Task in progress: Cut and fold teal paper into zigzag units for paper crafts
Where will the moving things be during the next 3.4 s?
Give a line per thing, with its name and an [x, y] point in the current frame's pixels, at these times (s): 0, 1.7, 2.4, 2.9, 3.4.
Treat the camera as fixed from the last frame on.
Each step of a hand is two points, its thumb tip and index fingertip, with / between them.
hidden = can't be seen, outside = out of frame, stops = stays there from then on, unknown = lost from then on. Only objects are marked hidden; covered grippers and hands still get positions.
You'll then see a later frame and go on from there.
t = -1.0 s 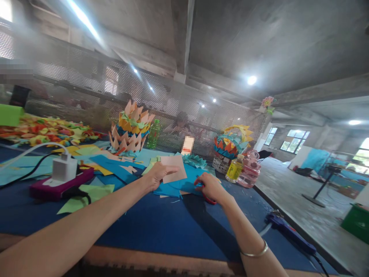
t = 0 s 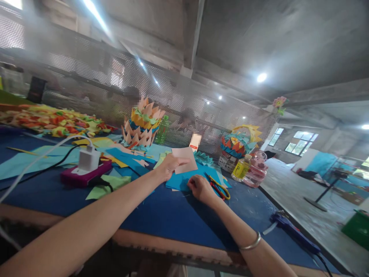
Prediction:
pale pink paper square: [184, 160] [180, 144] [175, 144] [173, 143] hidden
stack of small teal paper squares: hidden hidden [180, 177] [179, 182] [198, 164]
left hand: [193, 161]/[189, 158] [186, 143]/[183, 142] [183, 142]/[180, 141] [180, 142]/[178, 141] unknown
right hand: [190, 184]/[189, 187] [175, 172]/[176, 171] [186, 177]/[186, 179] [172, 184]/[173, 171] [196, 166]/[197, 167]

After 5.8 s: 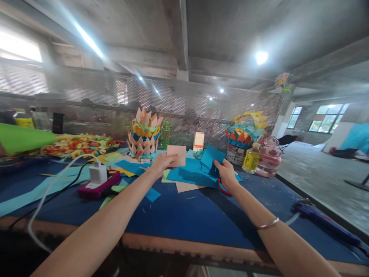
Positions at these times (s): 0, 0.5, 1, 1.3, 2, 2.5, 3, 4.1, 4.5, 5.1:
pale pink paper square: [176, 156] [165, 151] [147, 179] stops
stack of small teal paper squares: hidden [210, 160] [209, 161] [204, 161] [199, 166] [196, 164] [196, 167] [188, 159] stops
large teal paper sheet: [191, 174] [191, 174] [191, 174] [191, 174] [191, 174] [191, 174] [191, 174] [191, 174] [201, 170] [212, 148]
left hand: [182, 156]/[179, 158] [166, 154]/[162, 154] [144, 175]/[143, 167] [177, 167]/[174, 159] [196, 170]/[198, 162] [193, 170]/[195, 165] [194, 171]/[192, 169] [189, 161]/[185, 160] [189, 160]/[185, 162] [187, 160]/[182, 164]

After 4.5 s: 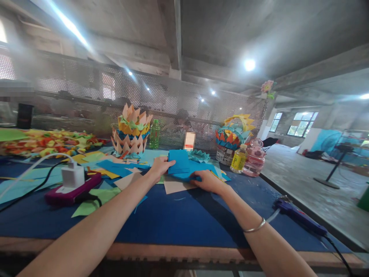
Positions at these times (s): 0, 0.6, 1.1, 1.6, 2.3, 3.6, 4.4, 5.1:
stack of small teal paper squares: [179, 162] [177, 162] [176, 176] [176, 181] [175, 186] stops
single small teal paper square: hidden hidden hidden hidden [171, 154] hidden hidden [187, 166]
large teal paper sheet: [190, 172] [202, 149] [205, 143] [188, 152] [188, 160] [193, 161] [207, 156] [211, 146]
left hand: [178, 161]/[174, 163] [177, 161]/[171, 165] [172, 173]/[171, 174] [172, 174]/[170, 173] [176, 156]/[174, 157] [170, 165]/[179, 161] [175, 171]/[173, 170] [180, 156]/[177, 157]
right hand: [192, 182]/[189, 180] [208, 160]/[209, 161] [212, 156]/[204, 147] [205, 164]/[194, 156] [203, 167]/[193, 162] [196, 163]/[187, 171] [197, 165]/[199, 167] [194, 162]/[202, 172]

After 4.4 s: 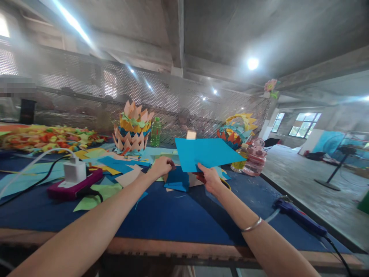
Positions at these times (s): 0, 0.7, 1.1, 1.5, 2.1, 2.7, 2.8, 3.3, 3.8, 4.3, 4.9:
large teal paper sheet: [208, 154] [212, 145] [209, 140] [208, 142] [205, 145] [209, 142] [209, 141] [208, 141] stops
left hand: [175, 169]/[173, 168] [180, 154]/[178, 155] [178, 152]/[175, 154] [181, 154]/[177, 156] [179, 153]/[177, 155] [179, 153]/[173, 141] [180, 154]/[176, 143] [185, 157]/[184, 151] [185, 156]/[184, 152] [187, 156]/[186, 154] [187, 156]/[187, 154]
right hand: [198, 164]/[200, 165] [195, 161]/[203, 170] [193, 161]/[199, 170] [197, 160]/[197, 164] [191, 164]/[195, 166] stops

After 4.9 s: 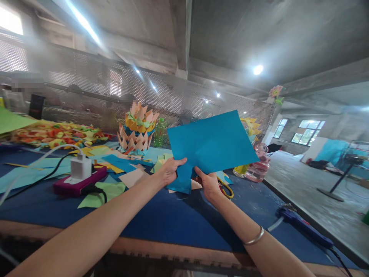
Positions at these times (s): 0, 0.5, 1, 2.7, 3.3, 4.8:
single small teal paper square: [185, 168] [184, 170] [185, 171] hidden hidden [186, 186]
large teal paper sheet: [210, 142] [209, 143] [208, 143] hidden [193, 169] [192, 182]
right hand: [194, 167]/[197, 168] [193, 168]/[197, 172] [194, 168]/[197, 169] [193, 166]/[194, 166] [214, 173]/[215, 150] [209, 188]/[220, 196]

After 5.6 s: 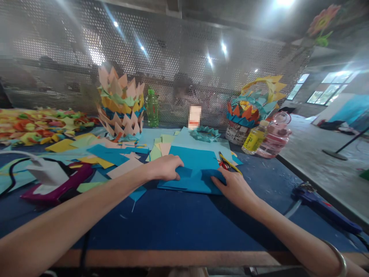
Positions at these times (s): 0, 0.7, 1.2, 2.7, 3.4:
single small teal paper square: [183, 174] [172, 119] hidden [174, 164] [175, 169]
large teal paper sheet: [193, 169] [220, 130] [204, 140] [194, 142] [197, 147]
left hand: [180, 180]/[177, 176] [173, 112]/[168, 119] unknown
right hand: [213, 177]/[217, 180] [226, 153]/[230, 144] [231, 113]/[234, 114] [188, 166]/[191, 174] [185, 171]/[189, 178]

